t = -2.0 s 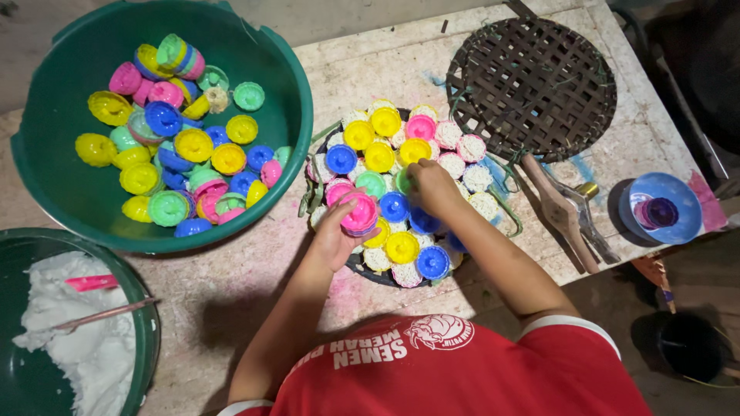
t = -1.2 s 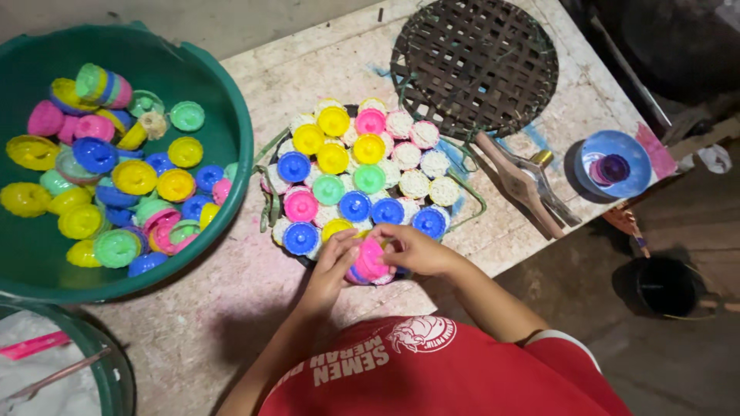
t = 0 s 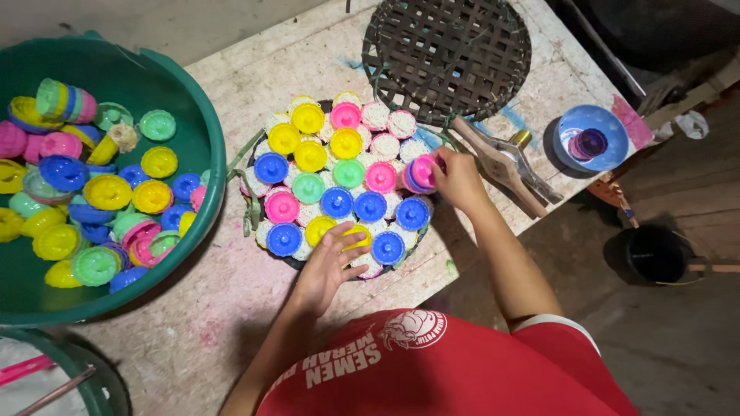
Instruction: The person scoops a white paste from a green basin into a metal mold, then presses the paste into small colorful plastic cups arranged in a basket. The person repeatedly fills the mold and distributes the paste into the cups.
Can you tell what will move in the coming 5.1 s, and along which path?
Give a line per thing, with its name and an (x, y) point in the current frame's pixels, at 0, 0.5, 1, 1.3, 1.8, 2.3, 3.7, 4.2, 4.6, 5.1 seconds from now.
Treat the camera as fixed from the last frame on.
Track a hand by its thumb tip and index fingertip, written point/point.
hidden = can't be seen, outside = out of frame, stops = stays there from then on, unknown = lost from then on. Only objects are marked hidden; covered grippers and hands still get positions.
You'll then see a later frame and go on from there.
wooden press plunger: (498, 165) (498, 165) (498, 165) (498, 165) (498, 165) (498, 165) (498, 165) (498, 165) (498, 165) (509, 138)
stack of pink and blue plastic cups: (422, 173) (416, 140) (378, 133) (381, 133) (371, 134) stops
stack of blue, yellow and green plastic cups: hidden hidden hidden hidden hidden hidden (298, 258) (85, 232) hidden hidden
left hand: (326, 237)/(350, 227) (312, 236)/(332, 226) (304, 239)/(321, 225) (258, 269)/(253, 232) (162, 257)/(129, 214) (108, 245)/(76, 228) (274, 253)/(298, 240) (107, 218)/(53, 214) (212, 255)/(202, 243) (270, 267)/(268, 255)
right hand: (432, 167)/(434, 161) (425, 135)/(426, 129) (386, 123)/(386, 118) (391, 121)/(390, 111) (376, 144)/(378, 134) (371, 129)/(370, 116) (368, 125)/(369, 110) (339, 179)/(329, 157) (457, 157)/(465, 134) (512, 174)/(532, 163)

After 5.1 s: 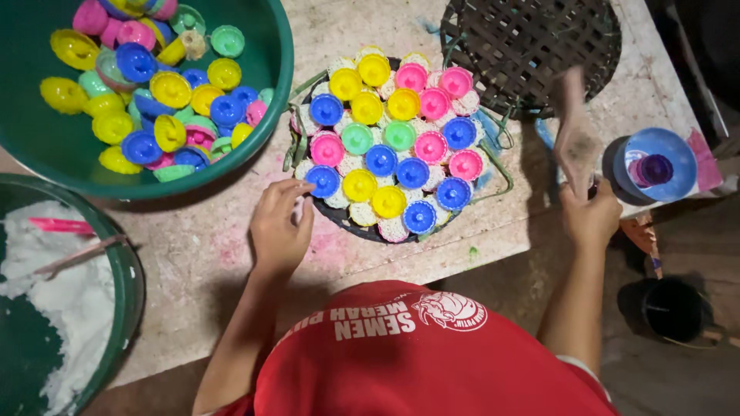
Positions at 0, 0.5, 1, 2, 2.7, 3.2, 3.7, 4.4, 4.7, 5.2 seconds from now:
wooden press plunger: (576, 144) (413, 167) (366, 169) (377, 153) (400, 116) outside outside outside outside outside
metal mold with handles and brass nozzle: (592, 168) (386, 208) (354, 211) (353, 190) (349, 149) outside outside outside outside outside
long brown spatula: (81, 254) (81, 254) (81, 254) (81, 254) (81, 254) (81, 254) (81, 254) (32, 294) (65, 314) (53, 383)
left hand: (306, 203)/(307, 189) (276, 119)/(327, 113) (256, 142)/(288, 148) (277, 128)/(308, 123) (331, 200)/(329, 164) outside/(284, 385) outside outside outside outside
right hand: (565, 182)/(591, 177) (449, 169)/(450, 206) (398, 169)/(419, 189) (406, 154)/(424, 168) (434, 136)/(422, 145) outside/(281, 388) outside (69, 278)/(53, 276) (80, 316)/(73, 316) (70, 377)/(32, 395)

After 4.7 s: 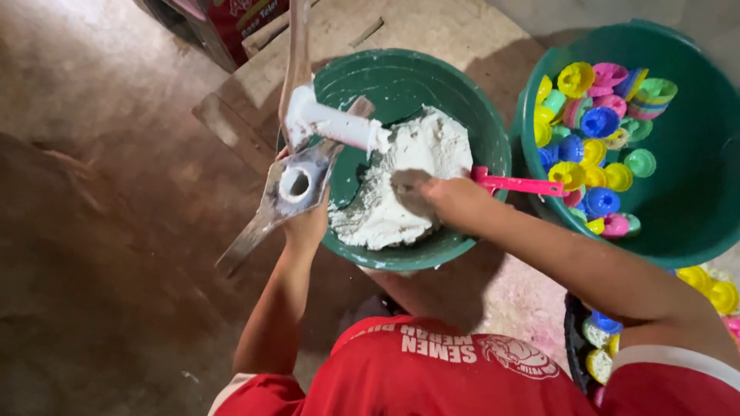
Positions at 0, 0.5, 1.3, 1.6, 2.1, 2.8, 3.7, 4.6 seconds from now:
wooden press plunger: (301, 113) (329, 102) (402, 131) (429, 139) (447, 153) (391, 132) (393, 77) (414, 111)
metal mold with handles and brass nozzle: (296, 185) (316, 165) (372, 176) (389, 188) (399, 193) (358, 182) (368, 160) (342, 155)
long brown spatula: (416, 185) (451, 234) (507, 196) (516, 204) (466, 226) (503, 211) (423, 137) (479, 163)
left hand: (326, 176)/(308, 155) (345, 163)/(329, 142) (394, 193)/(379, 149) (411, 191)/(407, 145) (413, 201)/(416, 167) (373, 188)/(360, 154) (374, 151)/(357, 115) (365, 183)/(371, 158)
right hand: (427, 197)/(417, 190) (477, 249)/(448, 230) (511, 225)/(493, 204) (458, 216)/(448, 195) (457, 244)/(429, 217) (489, 225)/(472, 198) (459, 196)/(436, 144) (503, 189)/(484, 161)

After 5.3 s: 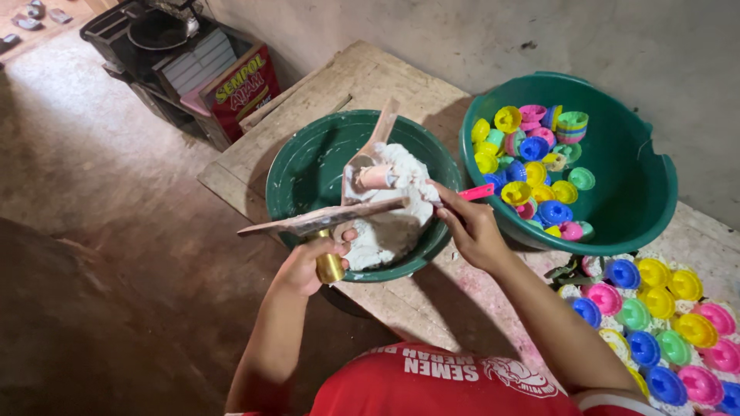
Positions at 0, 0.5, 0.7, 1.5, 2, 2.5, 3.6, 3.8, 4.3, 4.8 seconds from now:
wooden press plunger: (363, 173) (336, 174) (273, 154) outside outside outside (735, 365) outside outside outside
metal mold with handles and brass nozzle: (324, 220) (310, 221) (276, 214) (531, 354) outside outside (696, 359) (703, 366) (706, 362) outside
long brown spatula: (430, 196) (424, 208) (409, 204) (403, 216) stops
left hand: (338, 249)/(346, 226) (325, 246)/(332, 216) (301, 230)/(297, 204) (554, 406)/(548, 375) outside (736, 315)/outside (648, 262)/(665, 273) (658, 262)/(673, 273) (652, 328)/(666, 332) (682, 341)/(671, 313)
right hand: (441, 211)/(433, 183) (425, 220)/(419, 197) (427, 231)/(419, 209) outside outside outside outside outside outside outside

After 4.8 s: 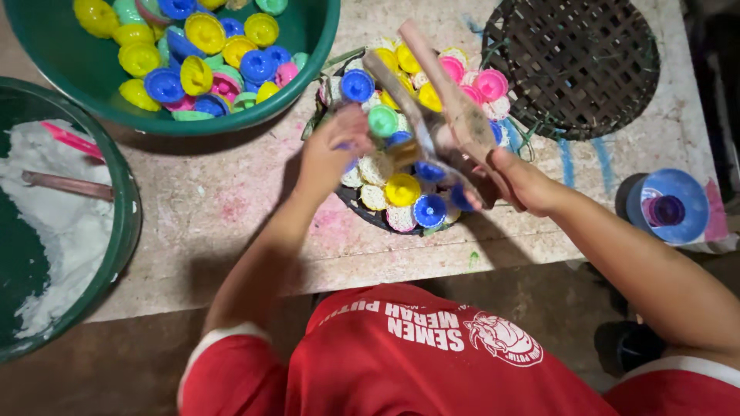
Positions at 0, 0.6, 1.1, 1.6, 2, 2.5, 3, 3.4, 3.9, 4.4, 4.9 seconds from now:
wooden press plunger: (467, 125) (444, 126) (437, 121) (440, 114) (445, 109) (451, 105) (491, 107) (433, 153) (417, 156) (425, 151) (460, 135)
metal mold with handles and brass nozzle: (428, 139) (420, 141) (415, 138) (415, 130) (422, 126) (424, 116) (464, 104) (419, 175) (404, 176) (411, 170) (437, 146)
left hand: (365, 136)/(359, 109) (354, 60)/(377, 69) (361, 55)/(375, 64) (366, 49)/(380, 57) (374, 46)/(388, 53) (377, 56)/(409, 54) (395, 152)/(391, 131) (335, 107)/(353, 120) (329, 111)/(346, 127) (330, 107)/(352, 118) (410, 181)/(400, 156)
right hand: (500, 148)/(455, 165) (479, 139)/(476, 182) (465, 137)/(470, 172) (469, 130)/(474, 167) (478, 124)/(483, 164) (482, 123)/(482, 156) (519, 127)/(501, 163) (466, 151)/(488, 194) (448, 160)/(466, 184) (457, 155)/(478, 179) (492, 149)/(493, 174)

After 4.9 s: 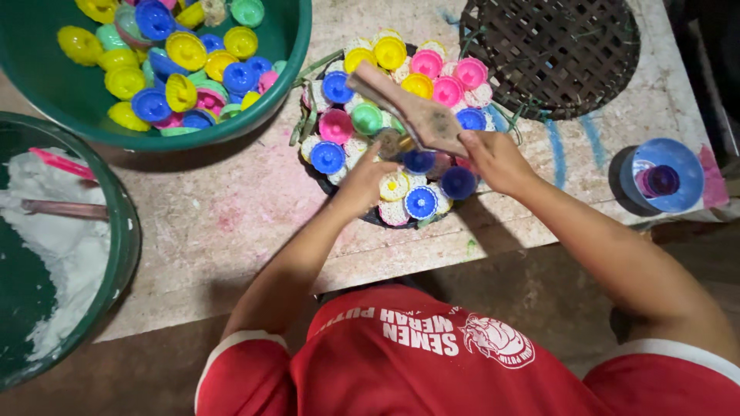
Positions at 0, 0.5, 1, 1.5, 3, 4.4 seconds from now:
wooden press plunger: (432, 122) (310, 236) outside outside outside outside
metal mold with handles and brass nozzle: (410, 136) (297, 284) outside outside outside outside
long brown spatula: (64, 209) (64, 209) (64, 209) hidden (48, 315) outside
left hand: (389, 174)/(378, 149) (369, 242)/(363, 216) outside outside outside outside
right hand: (465, 134)/(470, 159) (385, 263)/(398, 202) outside/(220, 379) outside (73, 304)/(62, 294) outside

